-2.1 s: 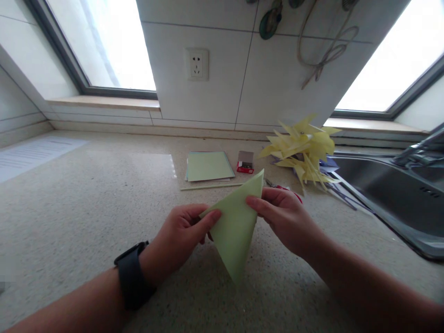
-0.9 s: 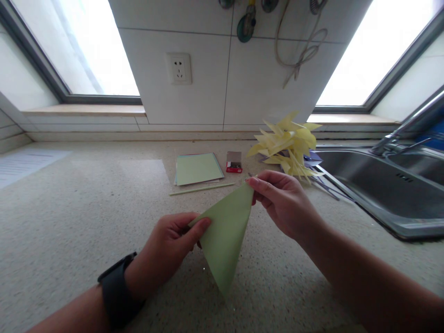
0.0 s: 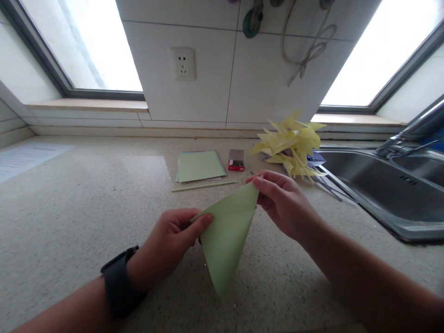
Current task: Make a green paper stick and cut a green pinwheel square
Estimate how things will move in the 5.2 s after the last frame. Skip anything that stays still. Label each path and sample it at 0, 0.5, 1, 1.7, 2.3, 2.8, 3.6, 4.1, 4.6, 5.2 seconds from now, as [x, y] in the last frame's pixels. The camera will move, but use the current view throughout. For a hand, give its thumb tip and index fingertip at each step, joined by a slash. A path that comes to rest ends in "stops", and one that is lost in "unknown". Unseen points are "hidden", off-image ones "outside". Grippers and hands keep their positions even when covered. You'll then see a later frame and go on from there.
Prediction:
green paper folded into a triangle: [227, 231] [226, 230] [226, 231] [227, 232] [222, 221] [218, 214] [211, 202] [207, 199] [203, 196] [202, 193]
left hand: [211, 216]/[208, 237] [212, 216]/[210, 236] [211, 216]/[209, 237] [211, 216]/[207, 239] [208, 208]/[207, 228] [203, 202]/[206, 218] [195, 195]/[200, 207] [191, 192]/[196, 202] [189, 191]/[193, 198] [188, 189]/[190, 194]
right hand: [251, 179]/[251, 189] [245, 187]/[252, 204] [245, 186]/[249, 203] [251, 180]/[252, 200] [232, 196]/[232, 213] [220, 206]/[225, 227] [212, 232]/[222, 246] [214, 236]/[224, 246] [213, 233]/[226, 246] [218, 237]/[229, 249]

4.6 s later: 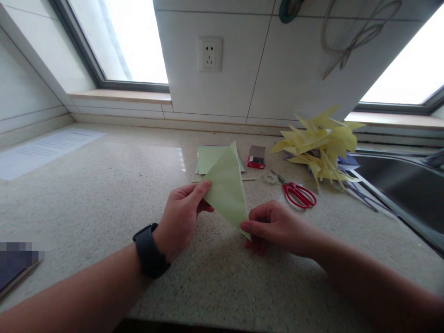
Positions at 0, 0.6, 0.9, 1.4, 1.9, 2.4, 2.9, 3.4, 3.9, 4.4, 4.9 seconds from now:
green paper folded into a triangle: [227, 190] [226, 187] [224, 185] [234, 200] [235, 227] [243, 252] [250, 253] [260, 256] [264, 260] [271, 265] [269, 266]
left hand: [214, 183]/[216, 190] [213, 182]/[213, 187] [210, 180]/[210, 184] [220, 190]/[221, 202] [230, 205]/[221, 224] [240, 220]/[230, 238] [243, 222]/[246, 222] [238, 222]/[244, 214] [239, 223]/[244, 221] [237, 246]/[247, 241] [236, 249]/[244, 244]
right hand: [236, 227]/[247, 242] [240, 232]/[250, 245] [243, 238]/[252, 249] [262, 212]/[263, 215] [245, 246]/[235, 237] [247, 216]/[243, 211] [251, 214]/[250, 218] [258, 215]/[257, 219] [258, 218]/[256, 222] [259, 220]/[258, 225] [260, 226]/[257, 224]

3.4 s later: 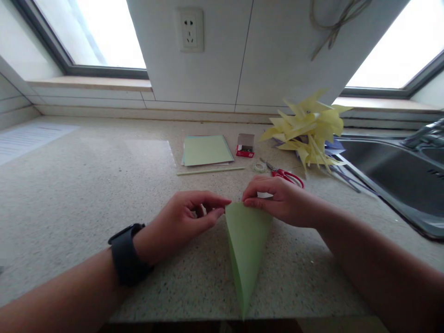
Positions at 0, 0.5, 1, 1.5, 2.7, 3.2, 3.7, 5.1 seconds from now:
green paper folded into a triangle: [247, 244] [250, 248] [258, 252] [256, 253] [259, 237] [258, 237] [258, 237] [253, 237]
left hand: [224, 212]/[231, 204] [225, 213]/[231, 211] [224, 236]/[234, 230] [224, 240]/[231, 234] [225, 240]/[231, 237] [226, 240]/[233, 236] [224, 240]/[233, 234] [231, 241]/[234, 230]
right hand: [244, 203]/[244, 207] [244, 206]/[244, 210] [246, 209]/[246, 214] [246, 214]/[244, 212] outside/[249, 297] outside/[256, 267] outside/[253, 289] outside/[250, 268]

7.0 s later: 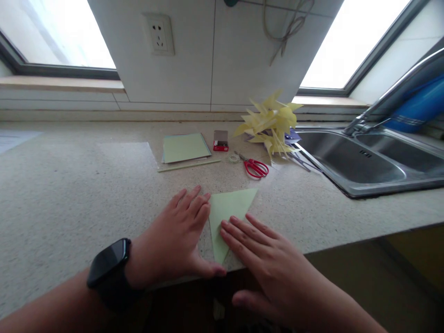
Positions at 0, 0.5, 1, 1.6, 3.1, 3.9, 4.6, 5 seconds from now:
green paper folded into a triangle: [228, 213] [228, 217] [225, 206] [225, 202] [224, 205] stops
left hand: [227, 279]/[212, 207] [226, 280]/[212, 207] [218, 241]/[214, 189] [218, 262]/[226, 224] [203, 271]/[196, 229] [204, 270]/[213, 232] [209, 274]/[211, 228] [203, 270]/[194, 229]
right hand: [237, 300]/[223, 233] [250, 227]/[252, 192] [247, 248]/[250, 207] [223, 270]/[222, 224] [257, 252]/[265, 218] [210, 262]/[209, 229] [247, 244]/[247, 225] [256, 240]/[255, 226]

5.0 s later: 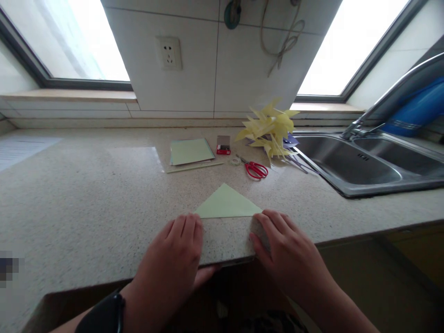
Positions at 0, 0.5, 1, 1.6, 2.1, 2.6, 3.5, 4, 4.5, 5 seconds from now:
green paper folded into a triangle: [226, 203] [230, 219] [241, 228] [208, 255] [210, 228] [209, 217] [212, 216] [215, 219] stops
left hand: [208, 260]/[200, 223] [227, 288]/[218, 276] [197, 200]/[203, 223] [205, 219]/[209, 223] [210, 224]/[217, 221] [209, 220]/[216, 214] [209, 222]/[213, 221] [209, 226]/[212, 228] [209, 227]/[211, 229] [209, 229]/[211, 232]
right hand: [255, 232]/[255, 221] [237, 259]/[232, 247] [267, 249]/[260, 249] [235, 255]/[220, 258] [221, 216]/[221, 224] [212, 203]/[216, 200] [202, 187]/[207, 193] [209, 192]/[211, 199] stops

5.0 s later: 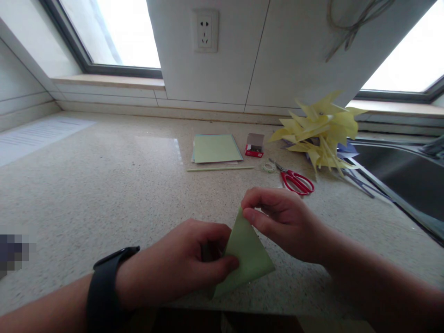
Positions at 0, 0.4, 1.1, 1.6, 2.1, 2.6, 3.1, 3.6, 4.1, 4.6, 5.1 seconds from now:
green paper folded into a triangle: [248, 256] [248, 256] [235, 272] [235, 276] [234, 276] [230, 253] [238, 239] [252, 235] [252, 235] [250, 217] [248, 212]
left hand: [236, 265]/[237, 266] [238, 266]/[239, 265] [231, 232]/[229, 240] [229, 236]/[227, 244] [230, 236]/[228, 243] [219, 220]/[216, 229] [216, 214]/[209, 227] [223, 228]/[220, 236] [217, 229]/[222, 230] [210, 219]/[217, 220] [210, 217]/[217, 219]
right hand: [243, 212]/[245, 222] [243, 211]/[246, 222] [232, 225]/[235, 233] [232, 226]/[233, 234] [232, 226]/[232, 233] [227, 228]/[232, 230] [231, 213]/[237, 221] [243, 220]/[248, 224] [246, 227]/[250, 229] [255, 208]/[251, 199] [256, 206]/[250, 197]

